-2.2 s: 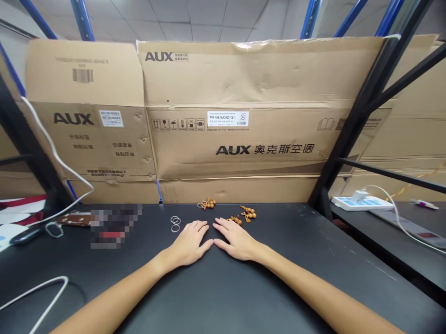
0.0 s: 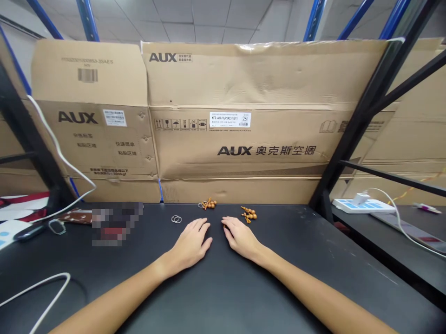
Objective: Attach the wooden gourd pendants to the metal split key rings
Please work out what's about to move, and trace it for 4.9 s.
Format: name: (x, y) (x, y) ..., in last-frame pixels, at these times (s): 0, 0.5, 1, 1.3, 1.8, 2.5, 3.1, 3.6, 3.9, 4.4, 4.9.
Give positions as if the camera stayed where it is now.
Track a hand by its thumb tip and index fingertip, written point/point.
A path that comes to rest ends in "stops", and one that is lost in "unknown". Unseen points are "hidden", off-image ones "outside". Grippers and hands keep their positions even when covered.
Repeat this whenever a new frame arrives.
wooden gourd pendant: hidden (224, 226) (219, 229) (220, 226) (219, 231) (218, 233) (219, 233) (219, 232) (217, 234) stops
metal split key ring: hidden (203, 229) (207, 230) (210, 231) (211, 231) (212, 231) (212, 229) (212, 231) (213, 230) (212, 230) hidden
left hand: (211, 239)/(212, 226) (205, 230)/(205, 230) (207, 226)/(207, 234) (211, 227)/(210, 233) (213, 228)/(211, 234) (214, 230)/(213, 234) (215, 231)/(214, 234) (215, 233)/(216, 236) (214, 232)/(216, 234) (213, 231)/(214, 236) (214, 233)/(209, 246)
right hand: (226, 229)/(220, 222) (225, 229)/(222, 226) (220, 229)/(216, 228) (220, 226)/(217, 228) (219, 232)/(218, 231) (219, 235)/(216, 232) (218, 237)/(216, 231) (219, 235)/(216, 232) (218, 236)/(214, 232) (219, 236)/(212, 234) (218, 238)/(213, 237)

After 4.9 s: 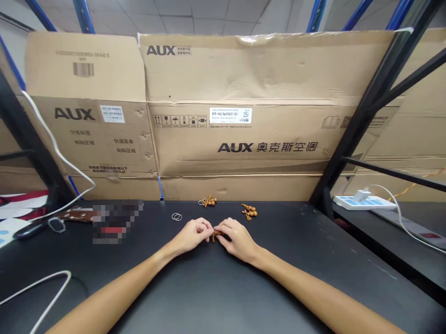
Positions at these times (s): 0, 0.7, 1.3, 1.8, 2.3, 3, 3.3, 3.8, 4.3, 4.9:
wooden gourd pendant: (217, 234) (217, 233) (217, 235) (219, 233) (217, 228) (213, 205) stops
wooden gourd pendant: (249, 214) (249, 214) (249, 214) (249, 214) (249, 214) (249, 214) (249, 214) (249, 214) (249, 214) (222, 215)
metal split key ring: hidden hidden hidden (214, 229) (212, 228) (207, 208) stops
left hand: (215, 230)/(209, 243) (214, 229)/(211, 242) (215, 229)/(209, 244) (213, 228)/(215, 236) (214, 239)/(213, 237) (213, 237)/(214, 225) (212, 235)/(207, 220) stops

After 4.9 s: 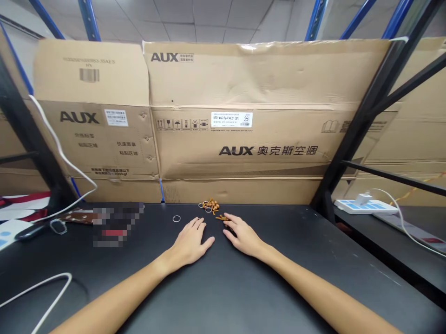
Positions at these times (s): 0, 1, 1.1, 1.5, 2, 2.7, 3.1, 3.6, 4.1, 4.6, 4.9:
wooden gourd pendant: (223, 218) (224, 227) (221, 228) (221, 234) (221, 231) (221, 231) (221, 229) (220, 230) (220, 233) stops
left hand: (213, 238)/(207, 224) (208, 231)/(210, 235) (208, 231)/(210, 235) (210, 233)/(210, 236) (209, 233)/(210, 236) (206, 233)/(207, 240) (211, 228)/(211, 234) (216, 231)/(216, 236) (216, 231)/(216, 236) (215, 230)/(215, 235) (217, 232)/(214, 239)
right hand: (226, 231)/(222, 223) (222, 231)/(222, 229) (222, 231)/(222, 232) (219, 238)/(218, 234) (221, 235)/(221, 234) (220, 235)/(221, 234) (221, 231)/(220, 229) (221, 234)/(218, 228) (220, 236)/(218, 233) stops

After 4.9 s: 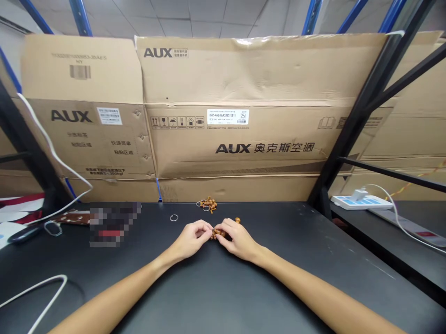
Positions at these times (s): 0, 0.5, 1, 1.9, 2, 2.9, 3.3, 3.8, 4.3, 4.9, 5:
wooden gourd pendant: (217, 234) (217, 234) (219, 235) (220, 234) (219, 235) (216, 237) (217, 234) (217, 229) (215, 228) (206, 213) (206, 213)
metal split key ring: (212, 230) (212, 231) hidden hidden hidden hidden hidden (212, 233) (210, 235) (210, 215) (210, 215)
left hand: (214, 231)/(211, 238) (213, 230)/(211, 240) (215, 232)/(209, 246) (216, 233)/(210, 248) (215, 232)/(208, 249) (210, 228)/(211, 240) (213, 231)/(208, 246) (214, 233)/(214, 243) (212, 238)/(207, 241) (210, 238)/(211, 226) (210, 238)/(211, 226)
right hand: (218, 235)/(215, 233) (218, 236)/(215, 233) (217, 237)/(214, 235) (218, 237)/(214, 234) (217, 238)/(214, 236) (217, 240)/(213, 240) (218, 236)/(212, 233) (219, 233)/(218, 233) (215, 239)/(216, 236) (214, 238)/(215, 220) (213, 242)/(216, 220)

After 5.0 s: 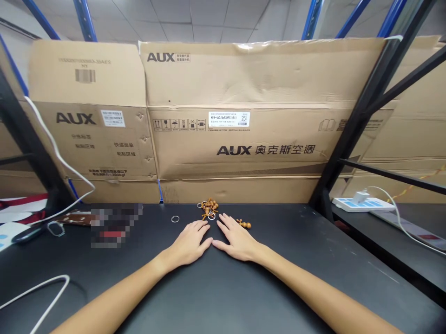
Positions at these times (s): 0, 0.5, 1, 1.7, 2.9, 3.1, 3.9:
wooden gourd pendant: (245, 225) (245, 225) (245, 225) (245, 225) (224, 232) (220, 232) (222, 238)
left hand: (211, 239)/(212, 228) (211, 239)/(213, 227) (211, 239)/(213, 228) (201, 229)/(194, 219) (208, 234)/(211, 230) (207, 233)/(211, 233) (209, 232)/(214, 233)
right hand: (214, 243)/(217, 222) (211, 254)/(212, 226) (212, 257)/(212, 226) (214, 250)/(215, 221) (219, 239)/(217, 221) (224, 228)/(221, 226) (219, 229)/(216, 230)

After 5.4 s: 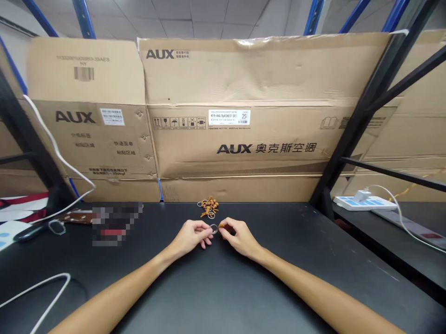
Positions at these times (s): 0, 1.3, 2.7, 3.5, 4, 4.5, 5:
wooden gourd pendant: (222, 226) (219, 230) (218, 234) (223, 239) (221, 233) stops
right hand: (221, 228)/(220, 232) (218, 233)/(217, 238) stops

